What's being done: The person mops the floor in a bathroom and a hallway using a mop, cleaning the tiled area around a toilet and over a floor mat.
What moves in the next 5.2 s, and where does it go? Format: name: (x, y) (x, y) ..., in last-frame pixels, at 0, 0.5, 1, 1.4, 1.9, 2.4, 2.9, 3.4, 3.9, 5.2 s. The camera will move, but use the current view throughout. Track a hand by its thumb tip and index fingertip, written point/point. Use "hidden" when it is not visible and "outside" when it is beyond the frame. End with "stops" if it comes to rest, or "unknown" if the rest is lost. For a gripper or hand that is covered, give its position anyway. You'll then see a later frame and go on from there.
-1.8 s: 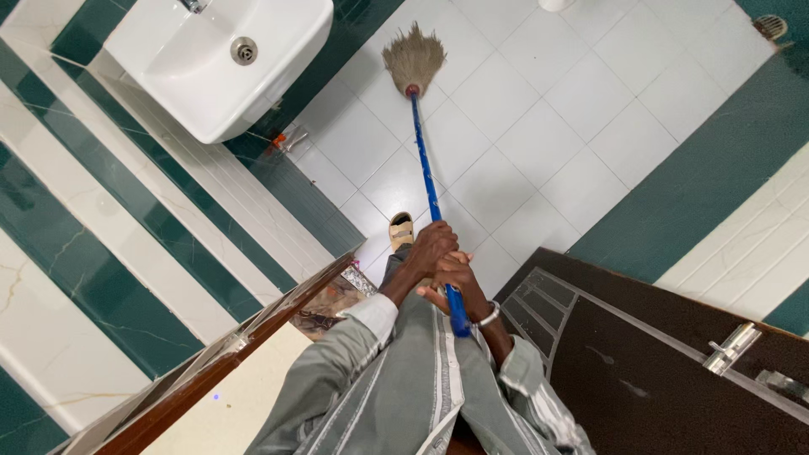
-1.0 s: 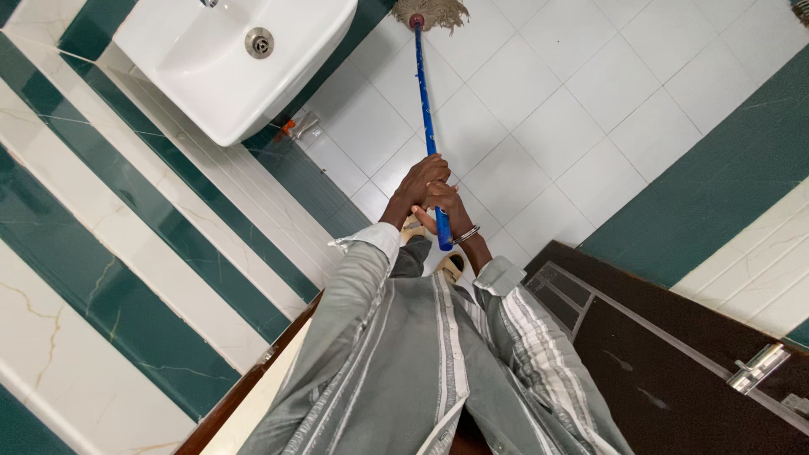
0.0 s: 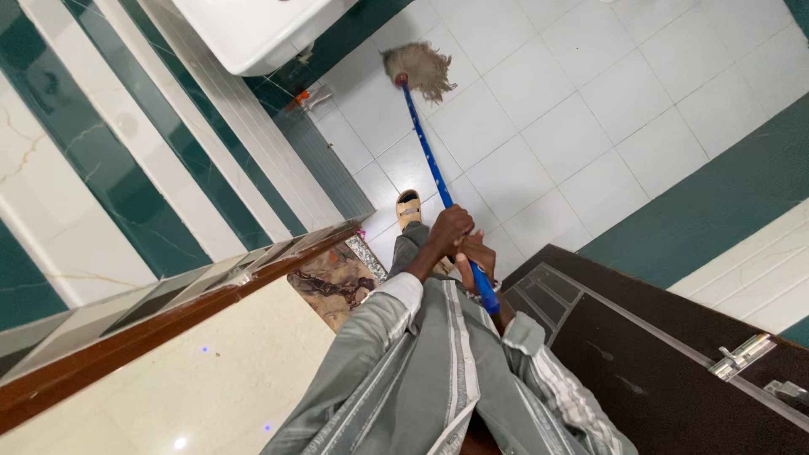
string mop with blue handle: (432, 164) (423, 167) (426, 179) (408, 163) (415, 198) (386, 179) (393, 191) (399, 148) (517, 200) (439, 173)
left hand: (471, 235)/(464, 231) (467, 212)/(445, 225) (470, 224)/(449, 234) (458, 206)/(431, 215) (471, 235)/(448, 247) (428, 231)/(410, 240) (436, 255)/(422, 257) (442, 205)/(423, 200) (518, 279)/(512, 265) (439, 235)/(422, 214)
right hand: (460, 251)/(460, 261) (412, 269)/(446, 263) (436, 255)/(451, 261) (407, 246)/(432, 251) (443, 280)/(447, 278) (388, 278)/(412, 282) (399, 290)/(417, 298) (388, 230)/(411, 242) (493, 265)/(492, 284) (414, 233)/(430, 257)

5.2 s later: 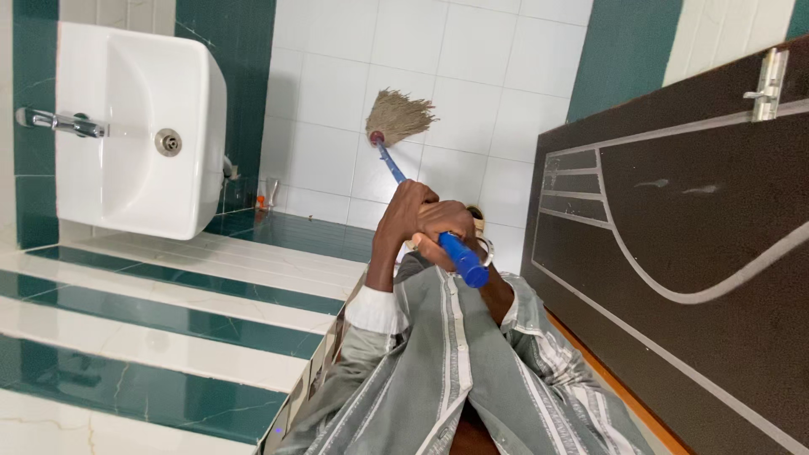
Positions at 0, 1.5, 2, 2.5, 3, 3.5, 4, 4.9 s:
string mop with blue handle: (398, 174) (580, 185) (509, 274) (486, 351) (495, 305) (508, 401) (511, 439) (518, 419)
left hand: (443, 217)/(417, 214) (583, 236)/(564, 228) (520, 315)/(492, 306) (501, 380)/(473, 365) (503, 328)/(490, 319) (521, 435)/(501, 429) outside (523, 435)/(506, 440)
right hand: (418, 238)/(447, 243) (545, 261)/(570, 278) (473, 388)/(510, 382) outside/(487, 453) (474, 381)/(485, 386) outside outside outside

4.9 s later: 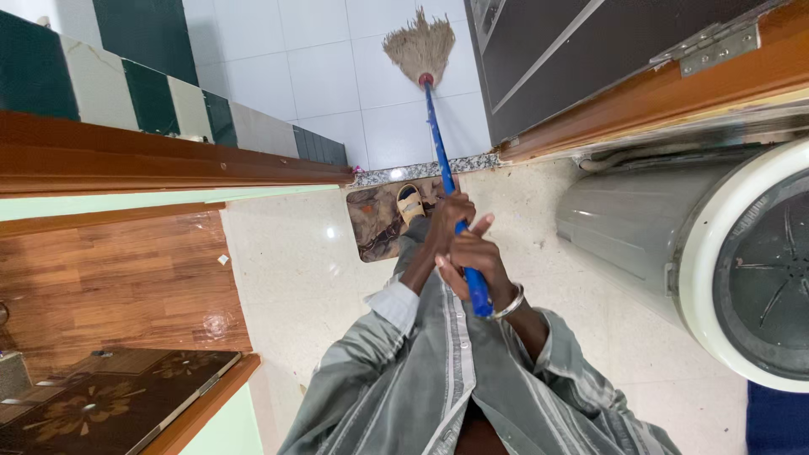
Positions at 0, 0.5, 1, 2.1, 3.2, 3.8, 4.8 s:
string mop with blue handle: (444, 164) (431, 141) (439, 113) (472, 176) (426, 121) (438, 137) (440, 219)
left hand: (479, 214)/(461, 225) (456, 199)/(441, 206) (456, 167)/(442, 173) (512, 248)/(490, 243) (464, 184)/(450, 193) (491, 177)/(477, 174) (502, 240)/(495, 222)
right hand: (443, 256)/(465, 272) (415, 221)/(431, 235) (412, 202)/(427, 214) (487, 273)/(484, 275) (428, 210)/(437, 215) (470, 187)/(478, 197) (519, 257)/(529, 276)

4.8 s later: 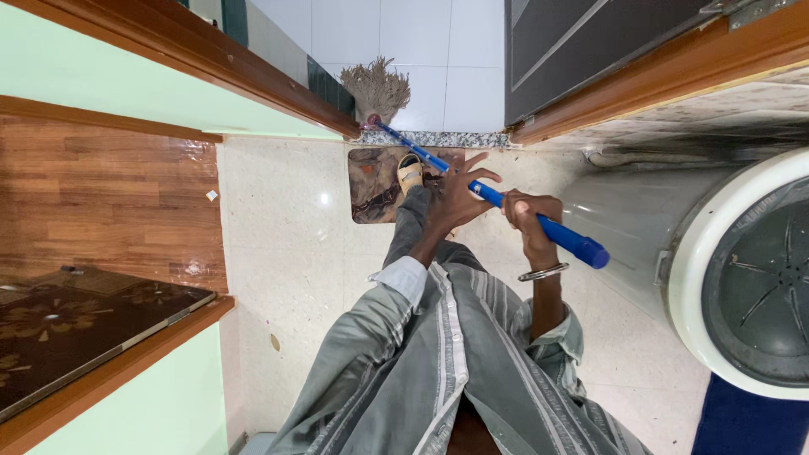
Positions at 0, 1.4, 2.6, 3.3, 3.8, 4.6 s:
string mop with blue handle: (442, 166) (356, 215) (391, 73) (401, 194) (368, 186) (339, 31)
left hand: (501, 204)/(497, 185) (406, 242)/(389, 233) (401, 142)/(398, 114) (458, 241)/(435, 231) (431, 223)/(414, 221) (387, 87)/(355, 54)
right hand: (520, 203)/(526, 228) (351, 288)/(369, 294) (366, 146)/(390, 156) (391, 303)/(427, 297) (384, 281)/(410, 278) (351, 102)/(368, 108)

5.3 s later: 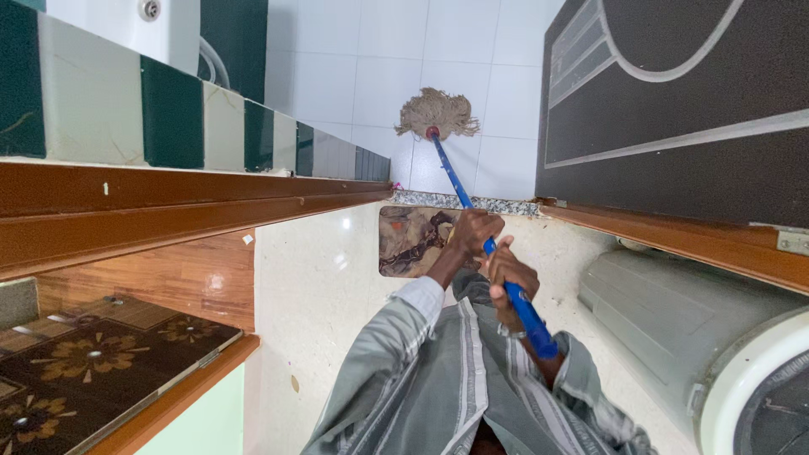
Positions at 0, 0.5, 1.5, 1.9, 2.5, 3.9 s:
string mop with blue handle: (463, 197) (463, 177) (497, 172) (500, 60) (439, 78) (442, 264)
left hand: (513, 236)/(492, 237) (490, 226)/(476, 212) (511, 233)/(510, 223) (525, 109)/(516, 101) (465, 121)/(455, 110) (469, 307)/(462, 287)
right hand: (494, 286)/(499, 291) (458, 259)/(464, 269) (485, 243)/(497, 255) (491, 124)/(517, 131) (426, 141)/(459, 138) (438, 345)/(461, 352)

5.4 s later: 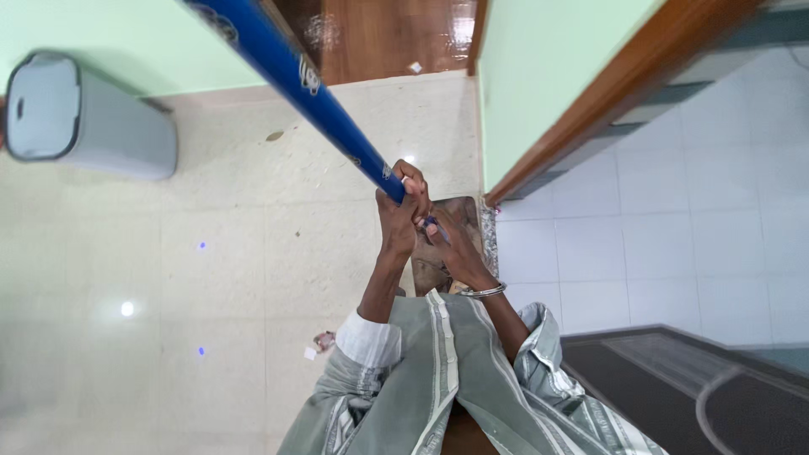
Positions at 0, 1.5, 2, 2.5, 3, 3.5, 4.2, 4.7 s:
string mop with blue handle: (394, 190) outside outside outside outside outside outside outside
left hand: (413, 185)/(416, 191) outside outside outside outside outside outside outside
right hand: (430, 228)/(423, 212) outside outside outside outside outside outside outside

